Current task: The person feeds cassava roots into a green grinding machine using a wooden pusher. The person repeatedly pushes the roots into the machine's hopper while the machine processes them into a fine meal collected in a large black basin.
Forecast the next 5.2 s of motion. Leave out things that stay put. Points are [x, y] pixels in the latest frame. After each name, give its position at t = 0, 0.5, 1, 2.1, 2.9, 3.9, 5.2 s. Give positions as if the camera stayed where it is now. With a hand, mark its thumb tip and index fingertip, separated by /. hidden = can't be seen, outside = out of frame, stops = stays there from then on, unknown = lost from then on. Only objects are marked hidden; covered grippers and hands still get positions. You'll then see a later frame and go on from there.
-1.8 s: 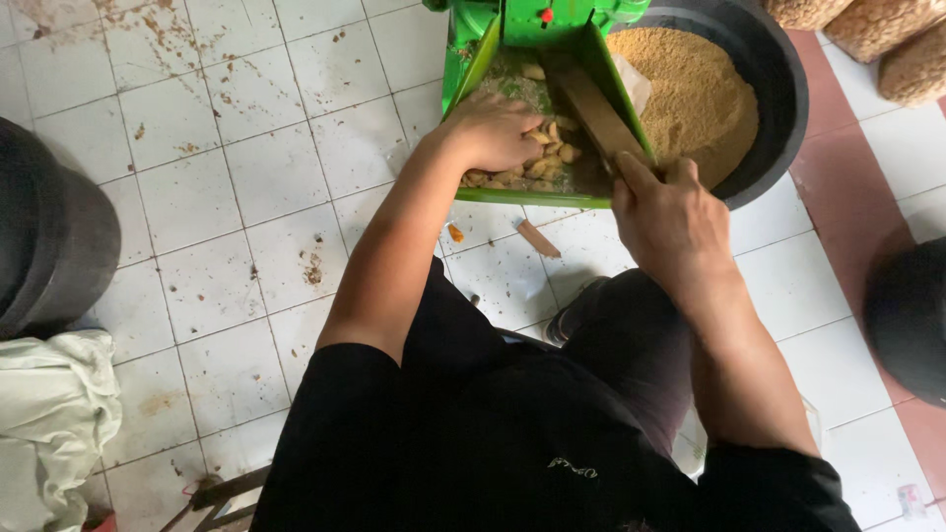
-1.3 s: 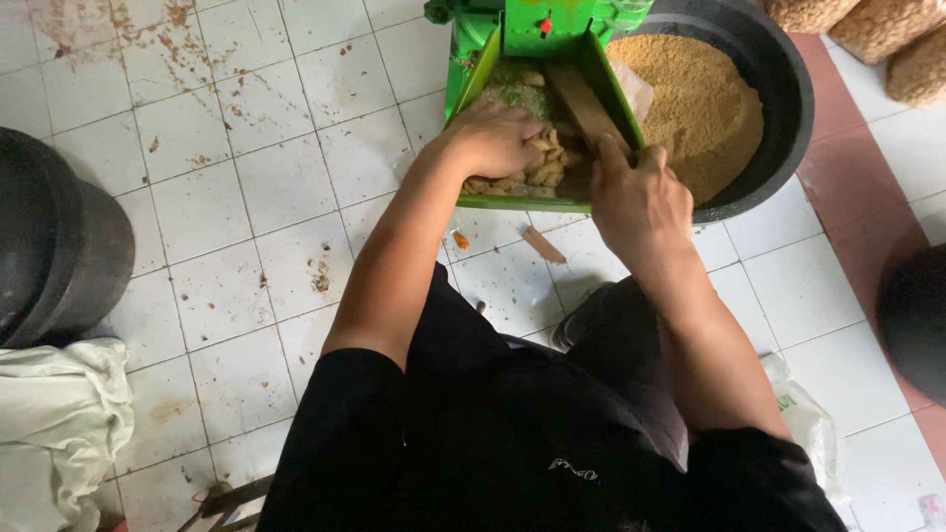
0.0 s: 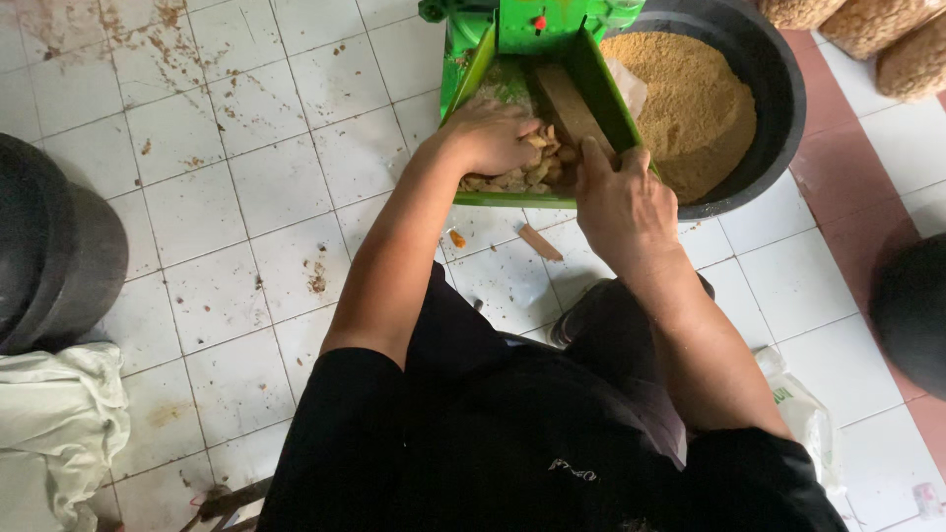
flat wooden pusher stick: [578, 120] [579, 121] [575, 111] [561, 123] [588, 131] [597, 149] [579, 115]
right hand: [584, 174]/[592, 139] [587, 173]/[591, 141] [584, 157]/[590, 123] [556, 173]/[570, 137] [597, 184]/[601, 153] [620, 215]/[620, 180] [581, 164]/[584, 131]

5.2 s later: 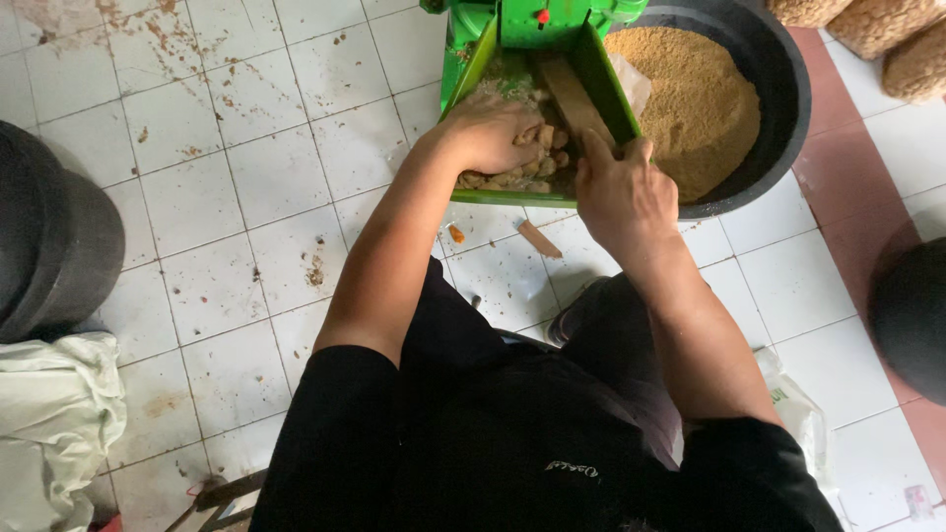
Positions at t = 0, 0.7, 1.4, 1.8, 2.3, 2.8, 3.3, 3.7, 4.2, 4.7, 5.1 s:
flat wooden pusher stick: [581, 112] [583, 134] [586, 138] [598, 155] [593, 142] [560, 135] [558, 132] [561, 142] [553, 106] [674, 175] [608, 163]
left hand: [531, 158]/[533, 126] [534, 160]/[534, 121] [532, 157]/[532, 119] [520, 158]/[541, 93] [522, 155]/[540, 78] [528, 154]/[530, 114] [528, 159]/[528, 116] [526, 161]/[528, 129] [531, 163]/[529, 118] [525, 162]/[532, 114] [530, 156]/[515, 135]
right hand: [583, 162]/[586, 128] [585, 202]/[594, 165] [594, 204]/[608, 161] [615, 254]/[640, 204] [611, 250]/[635, 205] [577, 193]/[585, 160] [571, 187]/[574, 154] [582, 195]/[585, 161] [547, 157]/[563, 120] [747, 251]/[741, 213] [647, 230]/[642, 197]

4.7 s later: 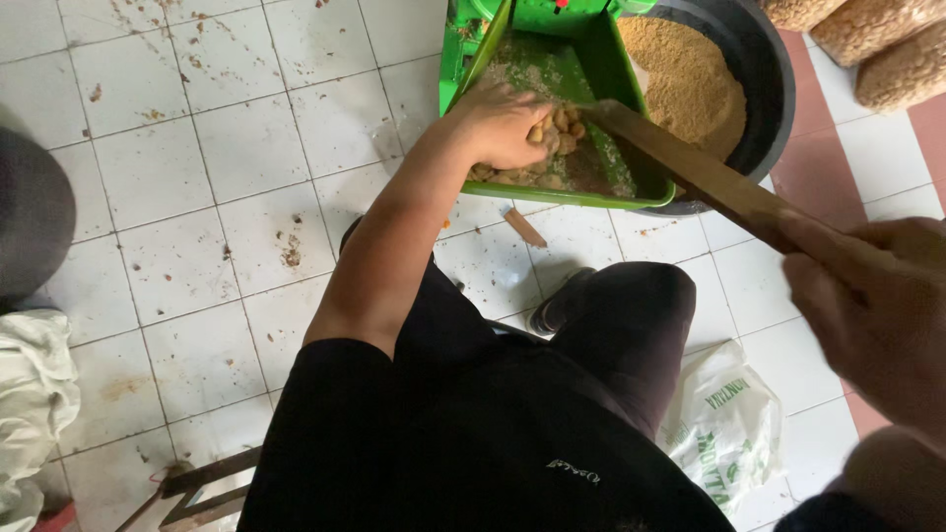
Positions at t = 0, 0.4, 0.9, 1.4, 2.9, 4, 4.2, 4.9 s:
flat wooden pusher stick: [707, 177] [641, 161] [634, 151] [596, 100] [653, 168] [636, 141] [647, 155] [656, 175]
bunch of cassava root pieces: [547, 137] [540, 128] [535, 130] [534, 137] [515, 130] [526, 115] [525, 115] [498, 120]
left hand: [538, 152]/[547, 103] [545, 146]/[528, 123] [535, 151]/[531, 117] [542, 155]/[529, 126] [514, 80]/[530, 45] [473, 126]/[490, 124] [486, 103]/[490, 103] [503, 58]/[509, 55]
right hand: [777, 258]/[770, 220] [677, 232]/[671, 198] [656, 215]/[656, 184] [595, 156]/[598, 120] [685, 227]/[681, 197] [653, 204]/[653, 175] [653, 200]/[653, 172] [674, 236]/[675, 210]

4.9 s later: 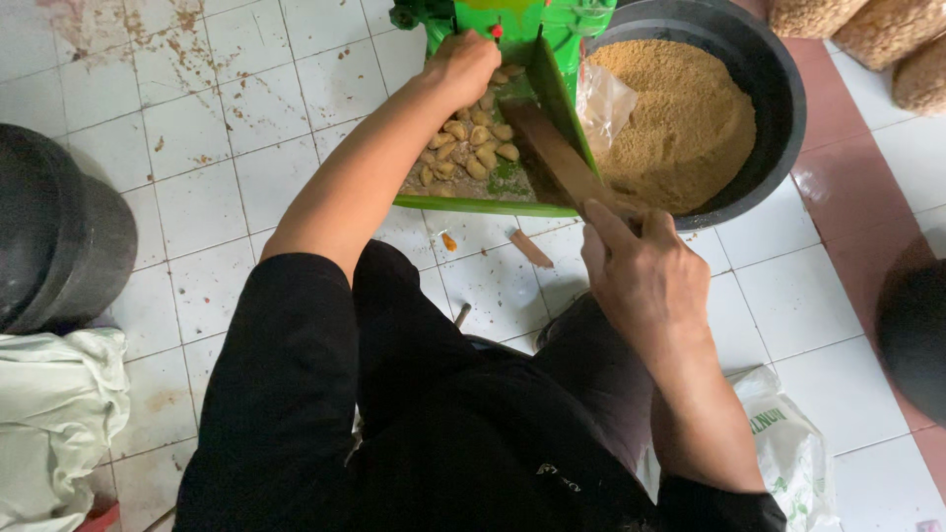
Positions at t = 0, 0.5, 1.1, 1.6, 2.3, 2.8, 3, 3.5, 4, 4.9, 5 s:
flat wooden pusher stick: [571, 168] [545, 134] [567, 136] [536, 120] [559, 148] [544, 124] [542, 122] [527, 113] [579, 175] [580, 191] [597, 193]
bunch of cassava root pieces: [473, 133] [472, 135] [470, 126] [476, 127] [484, 110] [483, 106] [484, 104] [485, 102] [484, 106] [489, 110] [493, 107]
left hand: [470, 75]/[478, 72] [477, 94]/[474, 87] [471, 59]/[477, 37] [467, 112]/[471, 92] [483, 154]/[478, 110] [483, 149]/[479, 108] [482, 148]/[478, 111] [485, 151]/[476, 129] [465, 141]/[473, 118] [410, 168]/[408, 163] [394, 174]/[403, 171]
right hand: [595, 228]/[594, 202] [556, 189]/[558, 159] [592, 194]/[593, 166] [543, 168]/[546, 140] [580, 212]/[582, 183] [558, 175]/[560, 147] [554, 173]/[555, 139] [532, 168]/[537, 135] [640, 250]/[639, 216] [640, 241]/[637, 210] [671, 249]/[669, 220]

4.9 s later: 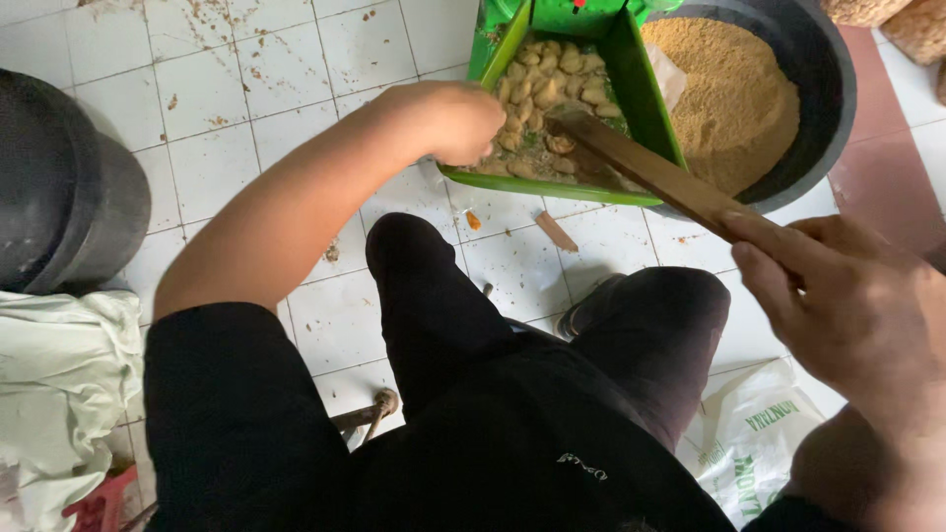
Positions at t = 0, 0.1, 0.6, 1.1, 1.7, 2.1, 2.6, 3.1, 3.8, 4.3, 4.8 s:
flat wooden pusher stick: [673, 183] [683, 186] [736, 214] [703, 185] [651, 141] [659, 132] [636, 106] [628, 109] [619, 110] [617, 101] [701, 147]
bunch of cassava root pieces: [548, 93] [551, 89] [554, 96] [569, 93] [555, 90] [552, 80] stops
left hand: [460, 148]/[457, 143] [443, 153]/[449, 151] [462, 155]/[467, 153] [522, 83]/[545, 59] [516, 111]/[541, 104] [538, 113]/[542, 89] [537, 116]/[537, 96] stops
right hand: [736, 238]/[734, 206] [763, 248]/[762, 219] [839, 288]/[835, 256] [740, 242]/[748, 213] [661, 200]/[666, 175] [676, 183]/[682, 167] [649, 157]/[655, 139] [636, 164]/[639, 137] [623, 167]/[630, 138] [615, 151]/[629, 120] [756, 226]/[764, 192]

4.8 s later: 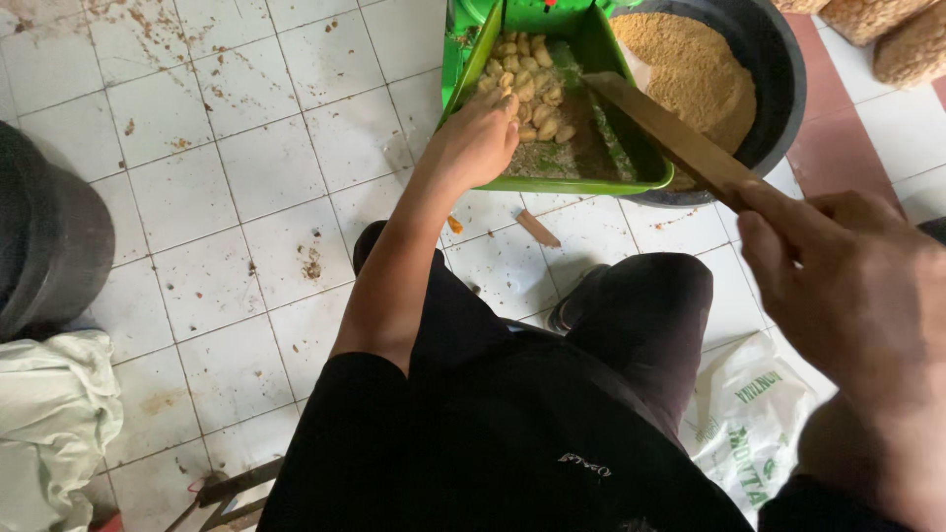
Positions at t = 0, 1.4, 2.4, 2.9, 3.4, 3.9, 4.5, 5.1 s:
flat wooden pusher stick: [687, 148] [606, 107] [621, 118] [607, 106] [688, 161] [687, 186] [643, 140] [652, 117]
left hand: [513, 122]/[507, 103] [510, 128]/[510, 92] [507, 128]/[510, 93] [506, 124]/[512, 94] [459, 148]/[462, 154] [498, 76]/[508, 66] [485, 103]/[486, 105] [506, 59]/[537, 34]
right hand: [747, 222]/[752, 188] [614, 159]/[621, 131] [636, 178]/[641, 152] [608, 158]/[615, 128] [763, 216]/[766, 194] [759, 252]/[759, 224] [653, 185]/[657, 161] [667, 165]/[673, 141]

